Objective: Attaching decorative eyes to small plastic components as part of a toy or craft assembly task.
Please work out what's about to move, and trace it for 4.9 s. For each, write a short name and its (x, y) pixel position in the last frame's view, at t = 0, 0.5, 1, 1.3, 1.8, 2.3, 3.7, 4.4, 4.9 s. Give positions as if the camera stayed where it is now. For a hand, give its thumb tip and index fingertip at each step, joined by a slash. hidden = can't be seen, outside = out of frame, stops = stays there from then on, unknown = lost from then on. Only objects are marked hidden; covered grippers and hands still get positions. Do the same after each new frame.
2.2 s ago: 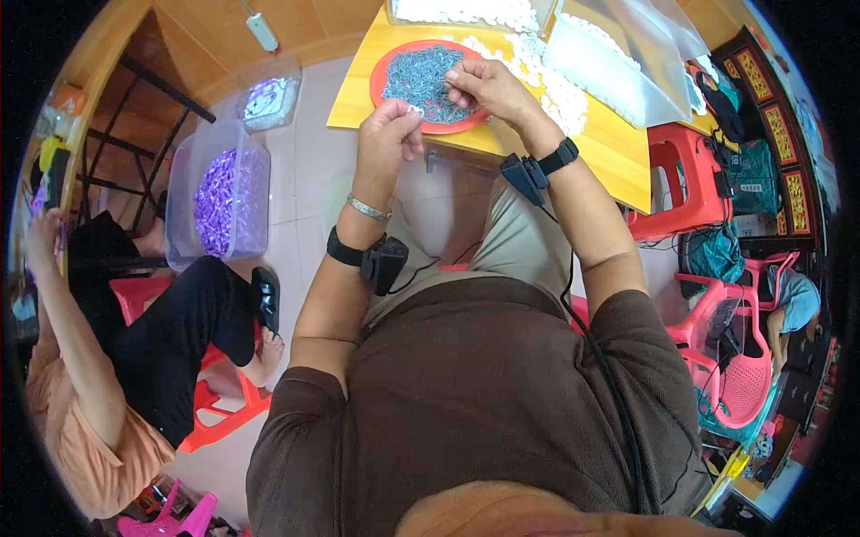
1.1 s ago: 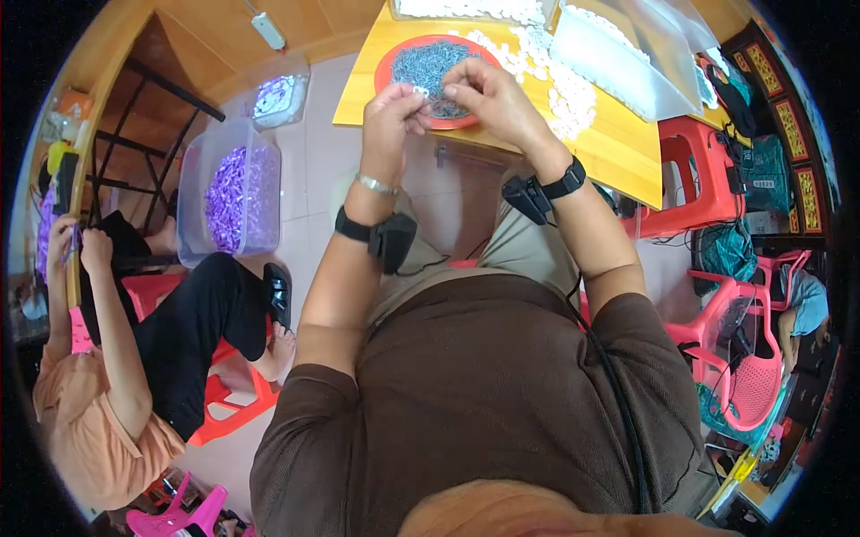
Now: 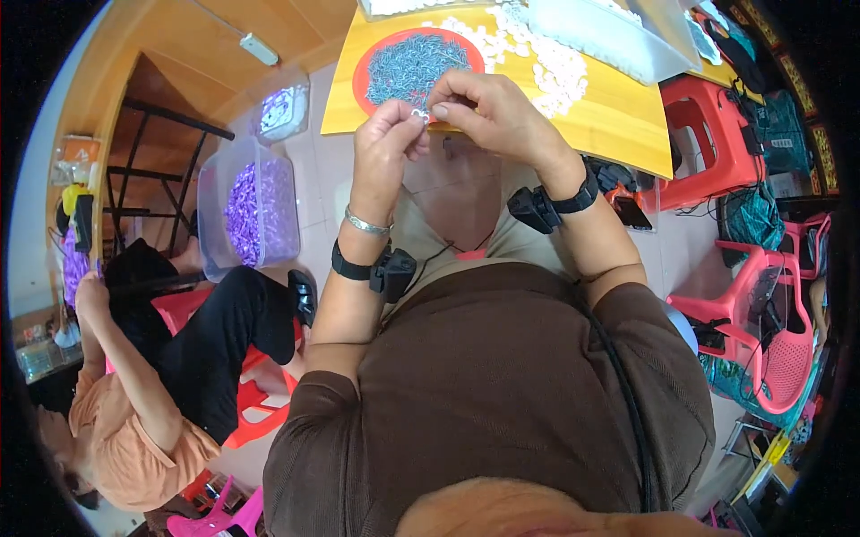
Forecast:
rounded white plastic cover piece: hidden hidden hidden hidden hidden (514, 45) (428, 97) stops
right hand: (442, 110)/(438, 103) (442, 111)/(441, 107) (442, 115)/(443, 112) (440, 115)/(446, 113) (541, 64)/(545, 61) (521, 57)/(522, 51) (437, 96)/(421, 87) (439, 99)/(426, 93) (437, 102)/(427, 96)

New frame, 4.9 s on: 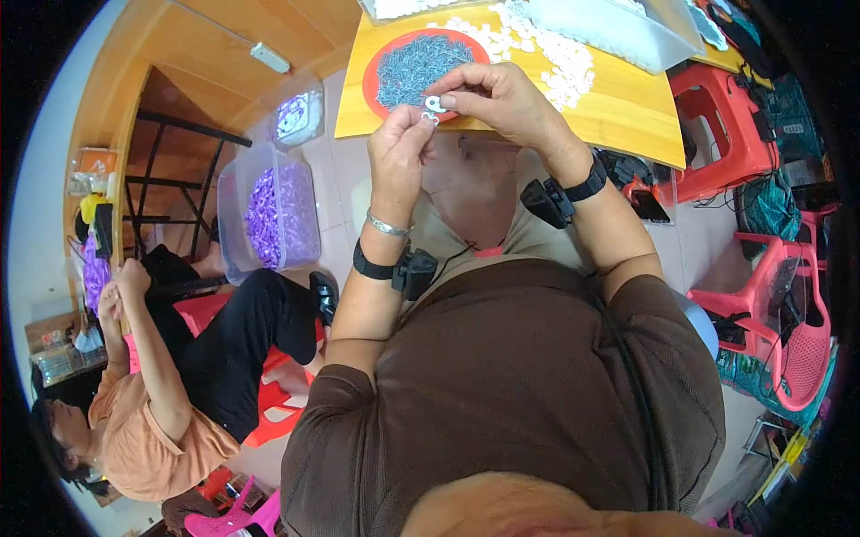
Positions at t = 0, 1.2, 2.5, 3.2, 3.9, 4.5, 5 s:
left hand: (426, 119)/(432, 130) (415, 114)/(431, 122) (390, 110)/(411, 120) (395, 112)/(413, 122) (437, 116)/(455, 126) (444, 118)/(458, 125) (410, 113)/(418, 123)
right hand: (443, 102)/(434, 96) (430, 130)/(419, 106) outside (513, 54)/(511, 51) (457, 122)/(447, 116) (463, 128)/(456, 117) (446, 88)/(441, 79)

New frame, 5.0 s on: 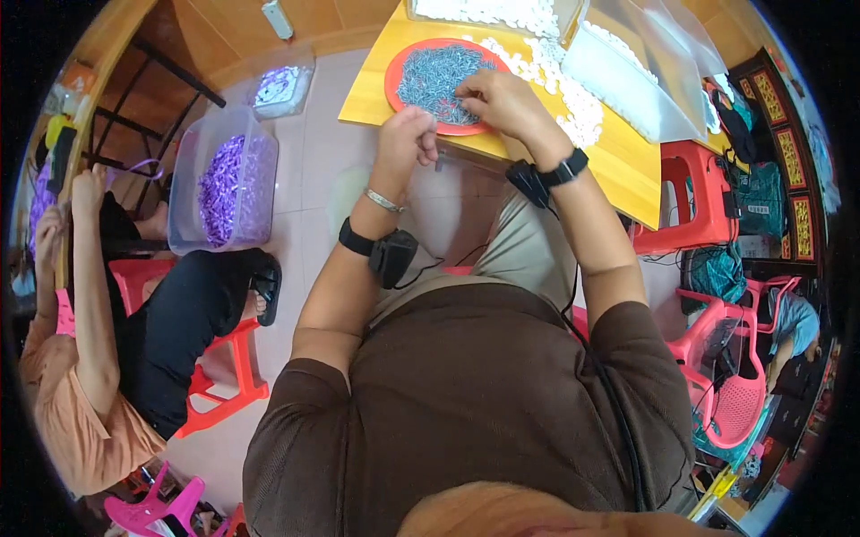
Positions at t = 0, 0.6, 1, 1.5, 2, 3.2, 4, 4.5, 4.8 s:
small white plastic base piece: (453, 131) (433, 119) (420, 111) (437, 115) (466, 86) (438, 69) (439, 71) stops
left hand: (428, 117)/(433, 129) (412, 108)/(417, 121) (416, 109)/(422, 122) (434, 119)/(434, 122) (462, 87)/(459, 92) (436, 71)/(438, 78) (440, 75)/(439, 84) stops
right hand: (466, 102)/(463, 93) (457, 94)/(466, 93) (458, 81)/(470, 83) (445, 87)/(461, 96) (455, 67)/(459, 88) (463, 63)/(465, 69) (460, 70)/(458, 68) stops

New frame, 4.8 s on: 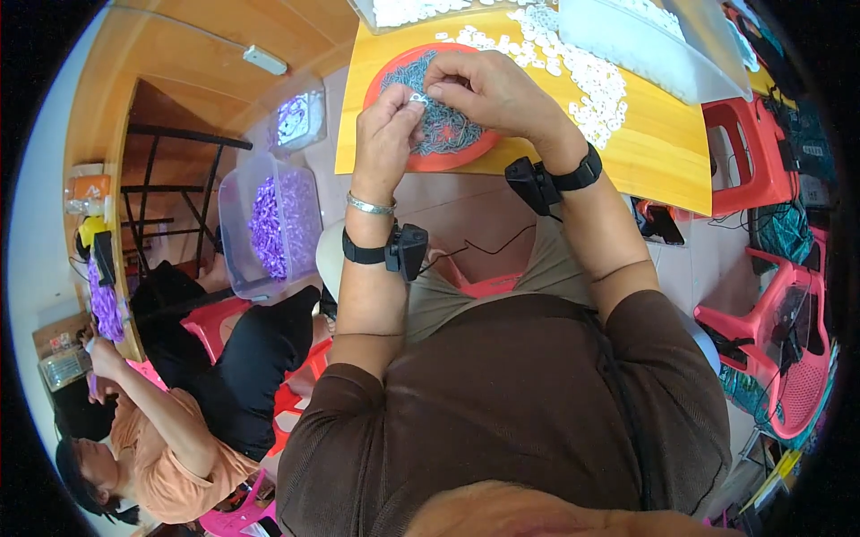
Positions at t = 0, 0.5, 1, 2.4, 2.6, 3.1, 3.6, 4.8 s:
rounded white plastic cover piece: hidden hidden hidden (458, 67) (424, 85) (420, 81) (424, 73) (420, 80)
right hand: (437, 90)/(437, 85) (434, 93)/(436, 87) (437, 99)/(442, 96) (468, 67)/(455, 55) (435, 88)/(419, 73) (429, 80)/(425, 71) (436, 67)/(433, 63) (430, 76)/(425, 71)

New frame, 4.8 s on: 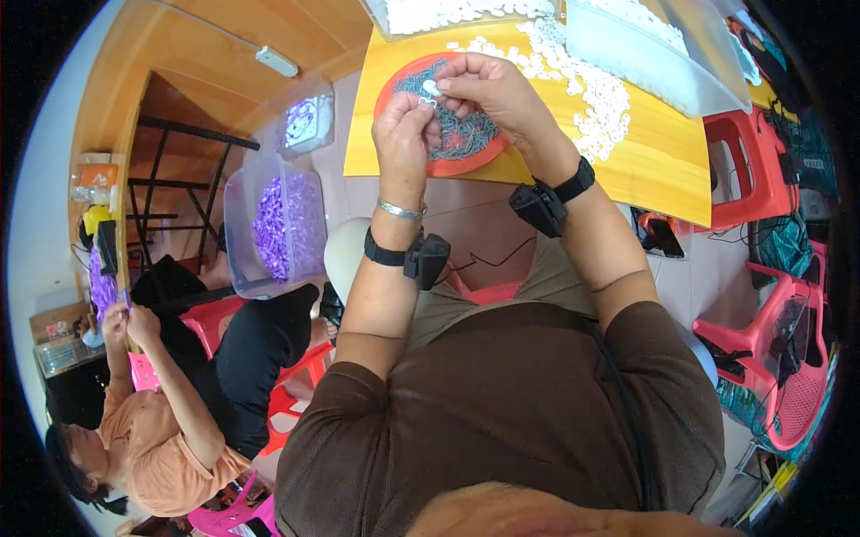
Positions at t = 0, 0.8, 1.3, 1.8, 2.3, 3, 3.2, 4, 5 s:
rounded white plastic cover piece: (431, 87) (428, 92) (429, 96) (434, 101) (431, 106) (435, 111) (433, 108) (424, 101) hidden
left hand: (426, 105)/(430, 113) (425, 103)/(433, 113) (414, 100)/(432, 108) (417, 98)/(435, 107) (413, 104)/(431, 117) (415, 109)/(435, 119) (414, 107)/(433, 119) (408, 101)/(427, 113) (425, 103)/(442, 119)
right hand: (441, 84)/(436, 79) (438, 100)/(430, 84) (442, 110)/(430, 89) (430, 118)/(418, 91) (432, 120)/(421, 101) (431, 117)/(433, 112) (429, 118)/(430, 110) (434, 112)/(432, 99) (527, 53)/(528, 50)

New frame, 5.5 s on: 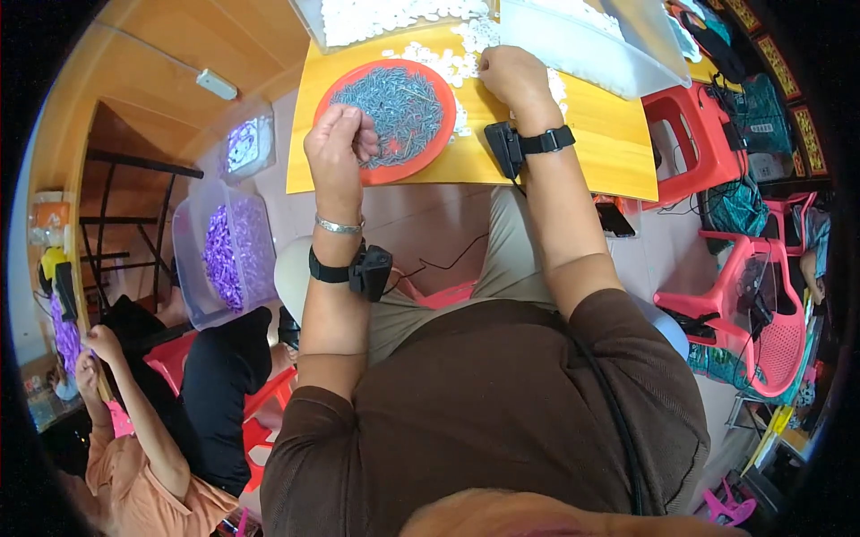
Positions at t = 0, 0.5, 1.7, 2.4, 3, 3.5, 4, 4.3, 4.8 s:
small white plastic base piece: hidden hidden (375, 103) (374, 105) (345, 107) (363, 108) (377, 114) stops
left hand: (351, 110)/(368, 124) (360, 110)/(377, 125) (374, 108)/(385, 120) (374, 113)/(375, 130) (344, 108)/(352, 117) (361, 111)/(368, 122) (375, 117)/(381, 129) stops
right hand: (489, 69)/(487, 65) (487, 77)/(481, 72) (388, 103)/(385, 96) (380, 103)/(382, 102) (395, 127)/(395, 124) (386, 88)/(383, 92) (381, 97)/(384, 110) (379, 101)/(393, 114) (398, 92)/(408, 97)

